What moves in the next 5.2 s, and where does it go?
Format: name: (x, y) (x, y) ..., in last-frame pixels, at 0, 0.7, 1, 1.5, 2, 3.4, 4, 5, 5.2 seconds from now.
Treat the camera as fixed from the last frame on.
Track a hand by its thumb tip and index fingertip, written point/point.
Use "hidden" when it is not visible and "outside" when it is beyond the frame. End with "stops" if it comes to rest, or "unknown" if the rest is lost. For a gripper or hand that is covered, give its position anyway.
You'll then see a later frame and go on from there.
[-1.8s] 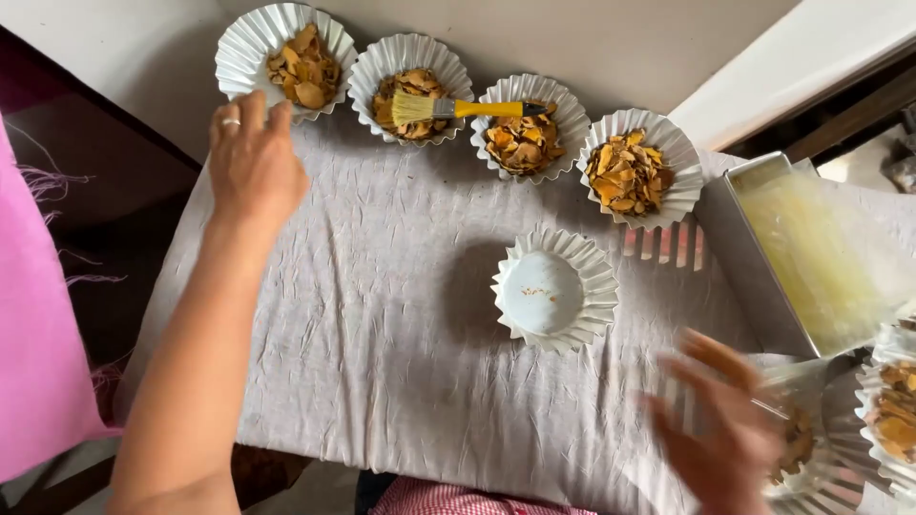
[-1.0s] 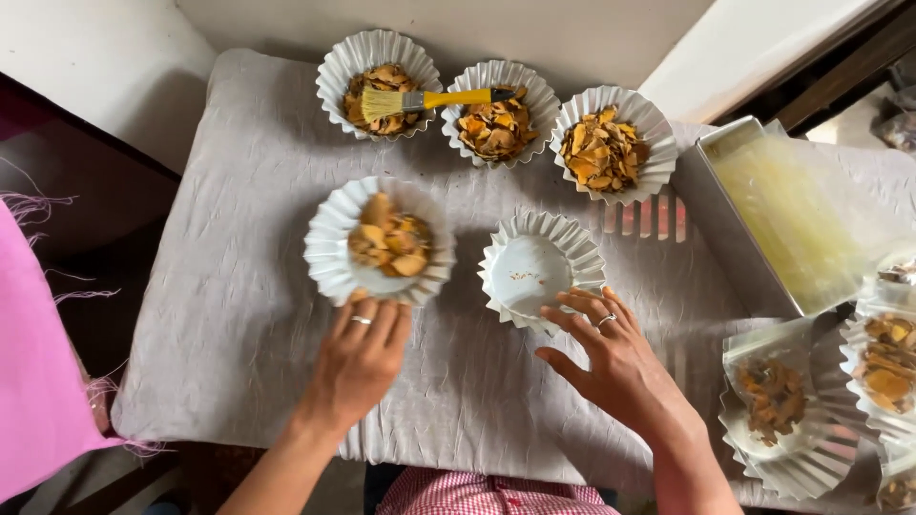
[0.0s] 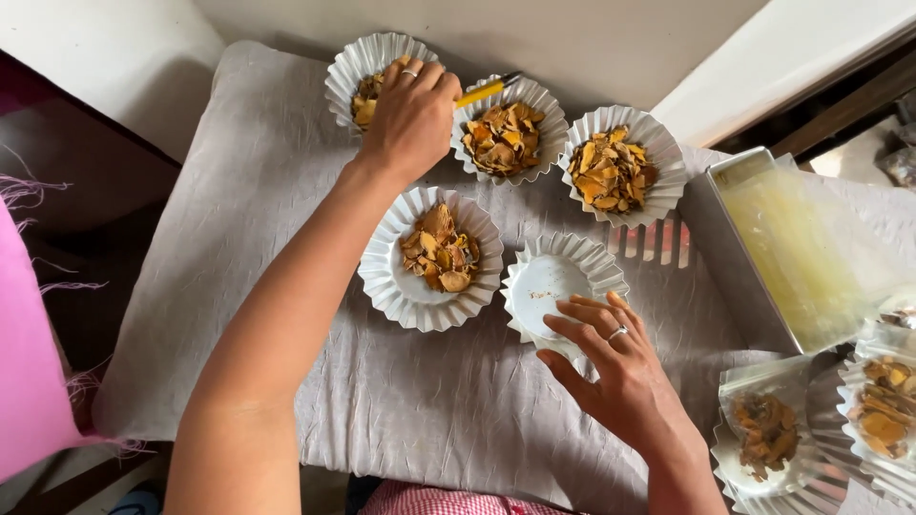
yellow-handled brush: (452, 102) (457, 89) (352, 145) (406, 215) (431, 277) (388, 266) (405, 256) (438, 276) (392, 262)
dried orange-brown slice: hidden hidden hidden (465, 232) (486, 258) (615, 319) (615, 319) hidden hidden
dried orange-brown slice: hidden hidden hidden hidden hidden (512, 272) (620, 281) hidden hidden
left hand: (441, 101)/(450, 95) (433, 106)/(448, 85) (383, 173)/(370, 156) (425, 216)/(397, 210) (457, 266)/(439, 256) (435, 262)/(417, 249) (441, 257)/(432, 247) (461, 274)/(455, 262) (422, 259)/(412, 245)
right hand: (544, 355)/(546, 322) (510, 315)/(509, 282) (447, 241)/(439, 228) (478, 235)/(475, 220) (483, 262)/(487, 239) (506, 278)/(518, 258) (610, 300)/(606, 278) (509, 294)/(514, 289) (604, 302)/(608, 292)

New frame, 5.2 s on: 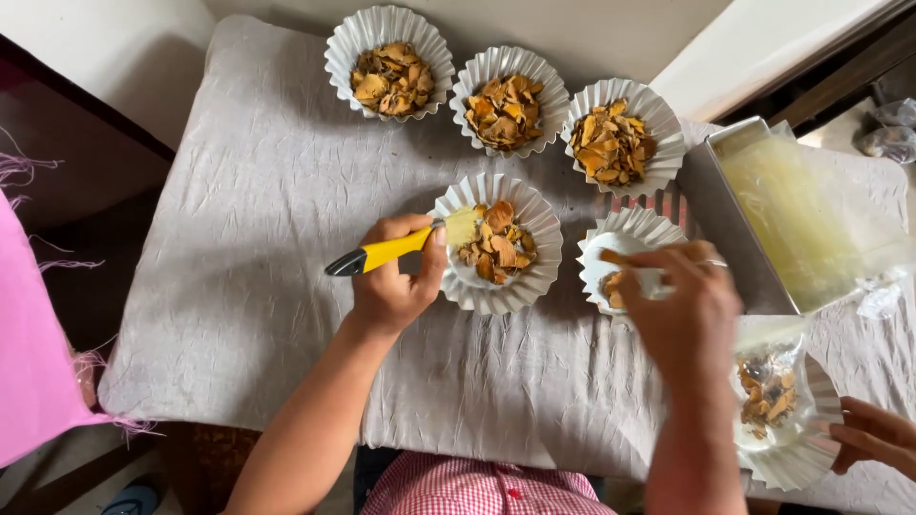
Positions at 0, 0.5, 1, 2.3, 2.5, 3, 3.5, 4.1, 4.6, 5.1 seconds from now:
yellow-handled brush: (405, 245) (420, 238) (422, 238) (429, 246) (425, 243) (442, 277) (438, 247) (412, 236) (408, 235) (404, 231)
dried orange-brown slice: hidden hidden hidden (502, 222) (502, 222) (517, 235) (610, 244) (626, 270) stops
left hand: (440, 237)/(430, 223) (453, 230)/(441, 217) (456, 232)/(444, 221) (457, 236)/(450, 221) (454, 232)/(445, 217) (477, 256)/(466, 239) (469, 246)/(466, 234) (443, 224)/(431, 209) stops
right hand: (615, 277)/(618, 267) (503, 254)/(499, 238) (501, 269)/(507, 262) (599, 256)/(606, 237) (523, 223)/(523, 213) (513, 244)/(510, 234) (626, 251)/(629, 246) (491, 248)/(486, 229) (489, 262)/(499, 240) (487, 275)/(497, 260)

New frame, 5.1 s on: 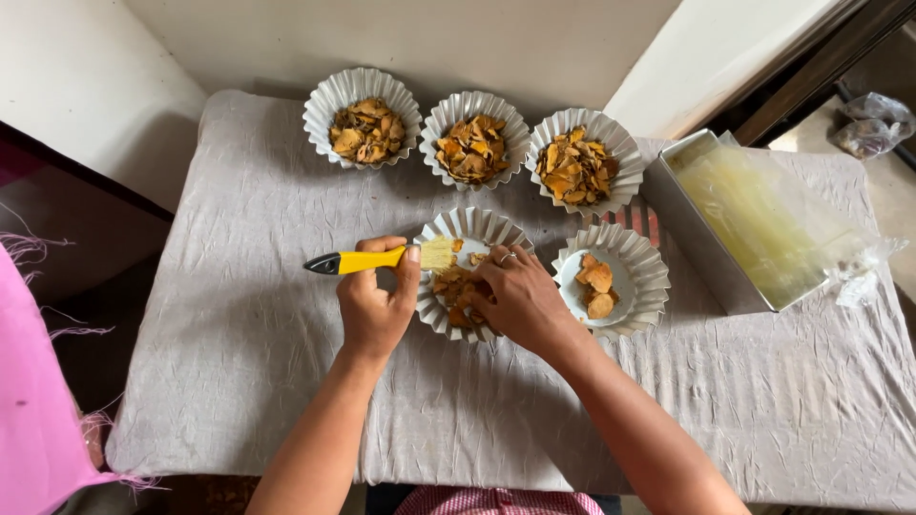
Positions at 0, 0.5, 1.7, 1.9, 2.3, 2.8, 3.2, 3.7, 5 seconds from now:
yellow-handled brush: (382, 259) (391, 274) (385, 268) (388, 268) (422, 296) (387, 274) (362, 272) (423, 282) (409, 265)
dried orange-brown slice: hidden hidden hidden hidden (488, 281) (609, 284) (621, 274) stops
left hand: (414, 249)/(405, 241) (431, 268)/(425, 260) (423, 258)/(409, 245) (422, 257)/(410, 245) (450, 280)/(442, 268) (422, 265)/(414, 252) (397, 255)/(380, 240) (446, 277)/(436, 265) (439, 261)/(429, 250)
right hand: (469, 294)/(478, 279) (480, 266)/(475, 256) (539, 276)/(537, 264) (478, 282)/(481, 270) (488, 277)/(485, 268) (609, 285)/(607, 274) (469, 270)/(469, 251) (487, 277)/(490, 270) (501, 263)/(492, 269)

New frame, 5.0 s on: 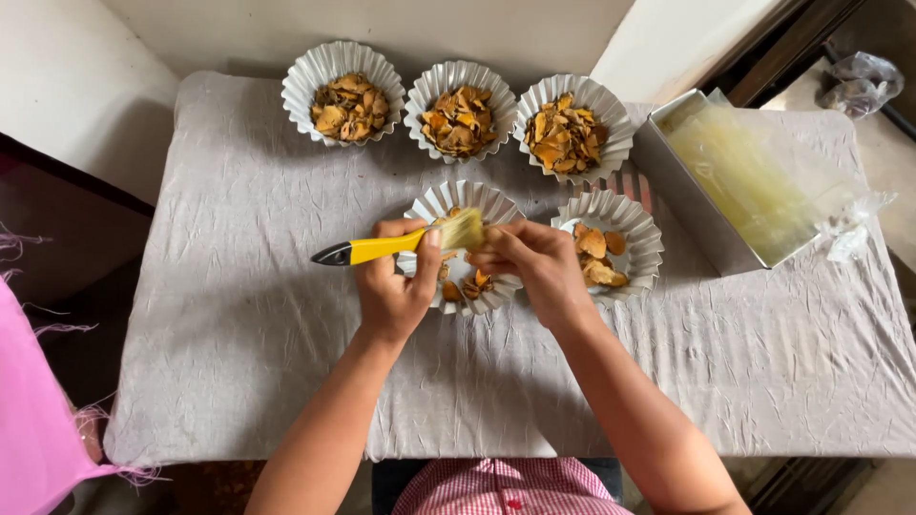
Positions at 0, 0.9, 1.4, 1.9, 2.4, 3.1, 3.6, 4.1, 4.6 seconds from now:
yellow-handled brush: (399, 243) (385, 244) (387, 258) (391, 248) (387, 243) (418, 265) (403, 258) stops
left hand: (430, 237)/(419, 226) (411, 233)/(400, 223) (425, 244)/(414, 234) (421, 239)/(413, 231) (417, 235)/(406, 223) (454, 258)/(444, 248) (434, 249)/(426, 240) (428, 247)/(415, 235) (432, 247)/(425, 240)
right hand: (493, 236)/(484, 244) (475, 261)/(477, 253) (476, 232)/(471, 234) (554, 252)/(552, 252) (485, 274)/(484, 263) (489, 243)/(487, 234) (596, 260)/(603, 256) (476, 274)/(476, 265) (565, 249)/(563, 239)

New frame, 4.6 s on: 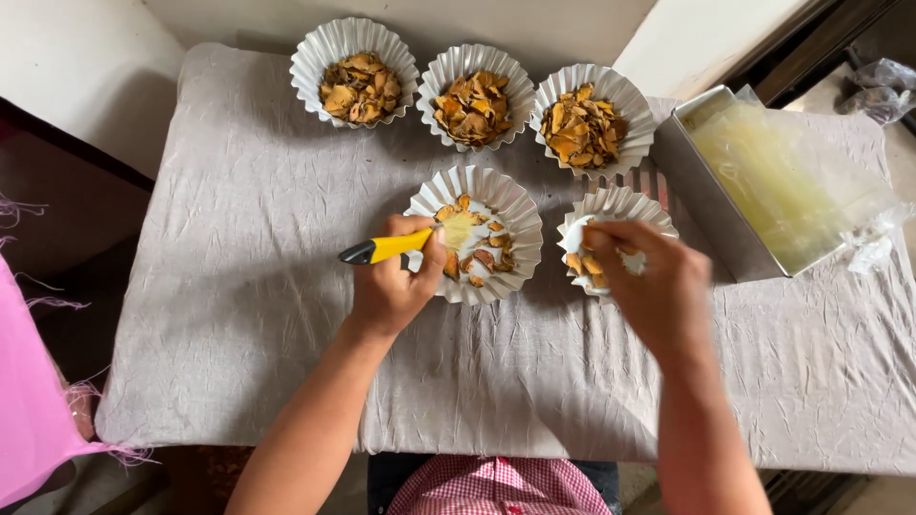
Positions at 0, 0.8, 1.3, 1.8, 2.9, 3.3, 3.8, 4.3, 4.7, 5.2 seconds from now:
yellow-handled brush: (409, 242) (411, 236) (412, 245) (418, 228) (440, 258) (420, 246) (412, 240) (427, 258) (425, 253) (418, 241)
dried orange-brown slice: hidden hidden hidden hidden (517, 240) (616, 241) hidden hidden hidden hidden
dried orange-brown slice: hidden hidden hidden hidden hidden hidden hidden (505, 242) (622, 247) hidden
left hand: (445, 234)/(437, 226) (440, 225)/(431, 218) (451, 237)/(441, 231) (447, 224)/(439, 214) (474, 251)/(467, 239) (458, 240)/(452, 227) (447, 231)/(438, 215) (463, 250)/(457, 238) (462, 245)/(455, 233) (449, 231)/(443, 220)
right hand: (582, 243)/(580, 233) (486, 258)/(492, 253) (510, 232)/(509, 228) (542, 252)/(540, 238) (520, 244)/(523, 228) (619, 261)/(619, 244) (516, 256)/(511, 259) (514, 246)/(512, 234) (624, 254)/(618, 247) (505, 271)/(504, 269)

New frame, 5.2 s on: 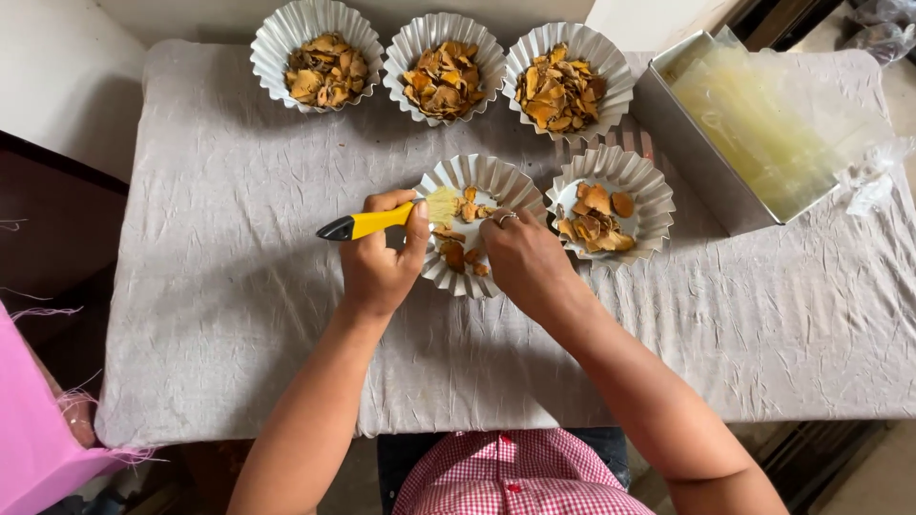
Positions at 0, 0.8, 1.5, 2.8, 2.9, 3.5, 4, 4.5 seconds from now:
yellow-handled brush: (391, 217) (411, 228) (386, 216) (391, 229) (386, 234) (434, 258) (403, 237) (398, 222)
left hand: (421, 205)/(413, 194) (450, 224)/(442, 213) (420, 206)/(411, 191) (430, 217)/(418, 205) (428, 218)/(415, 205) (471, 244)/(461, 233) (439, 225)/(431, 211) (431, 210)/(420, 195)
right hand: (490, 244)/(489, 242) (530, 212)/(535, 196) (465, 257)/(460, 242) (519, 233)/(516, 224) (488, 242)/(491, 244) (509, 205)/(506, 204) (619, 218)/(621, 210) (465, 223)/(474, 215)

